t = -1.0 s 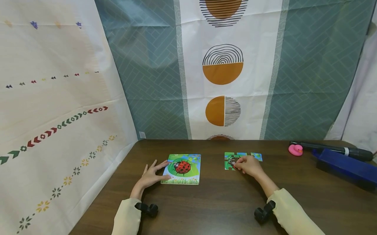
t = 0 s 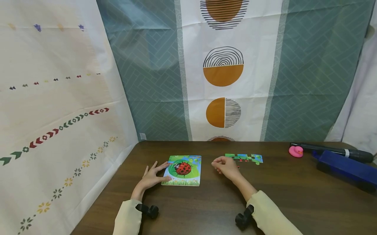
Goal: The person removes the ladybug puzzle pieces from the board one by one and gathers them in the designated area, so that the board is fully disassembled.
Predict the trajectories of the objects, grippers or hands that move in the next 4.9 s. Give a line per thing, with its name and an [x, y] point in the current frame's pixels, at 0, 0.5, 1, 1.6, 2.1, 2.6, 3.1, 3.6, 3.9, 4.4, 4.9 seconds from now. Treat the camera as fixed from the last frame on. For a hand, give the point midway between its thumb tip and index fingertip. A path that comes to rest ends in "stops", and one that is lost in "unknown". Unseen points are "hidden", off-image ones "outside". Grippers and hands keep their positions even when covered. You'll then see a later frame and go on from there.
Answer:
red spotted puzzle piece: [183, 169] [183, 169] [183, 169] [183, 168] [183, 165] [186, 163] [212, 157] [238, 161] [243, 166] stops
right hand: [211, 164] [189, 163] [182, 166] [181, 168] [183, 165] [187, 161] [213, 154] [240, 157] [246, 161] [245, 163] [245, 166]

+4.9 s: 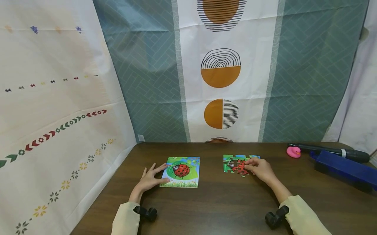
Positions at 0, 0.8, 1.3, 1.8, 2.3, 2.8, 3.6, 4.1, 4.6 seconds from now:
right hand: [243, 166] [243, 166] [238, 163] [205, 166] [190, 171] [191, 173] stops

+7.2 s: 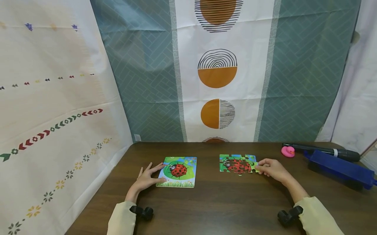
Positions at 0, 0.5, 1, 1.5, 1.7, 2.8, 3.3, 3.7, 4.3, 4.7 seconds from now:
right hand: [255, 168] [256, 169] [256, 170] [256, 168] [254, 165] [187, 168] [165, 174] [163, 177] stops

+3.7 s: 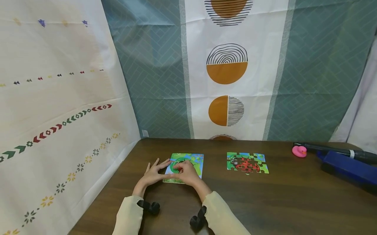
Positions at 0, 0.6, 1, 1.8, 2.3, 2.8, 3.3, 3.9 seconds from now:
white and green corner puzzle piece: [171, 174] [171, 174] [171, 174] [172, 172] [180, 165] [196, 161] [211, 162] [229, 168]
right hand: [170, 173] [171, 175] [171, 175] [171, 169] [182, 161] [197, 158] [211, 159] [230, 165]

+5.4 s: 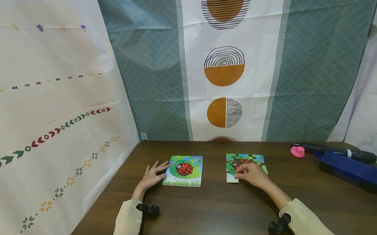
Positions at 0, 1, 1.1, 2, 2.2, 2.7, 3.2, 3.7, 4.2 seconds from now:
right hand: [233, 175] [233, 172] [231, 171] [189, 170] [185, 174] [185, 177] stops

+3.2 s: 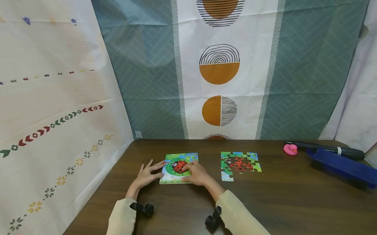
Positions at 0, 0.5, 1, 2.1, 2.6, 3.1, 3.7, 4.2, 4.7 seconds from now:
white and green edge puzzle piece: [179, 176] [179, 174] [179, 175] [195, 164] [232, 166] [242, 175] stops
right hand: [180, 177] [180, 176] [180, 176] [199, 160] [233, 161] [243, 169] [244, 171] [244, 173] [244, 175]

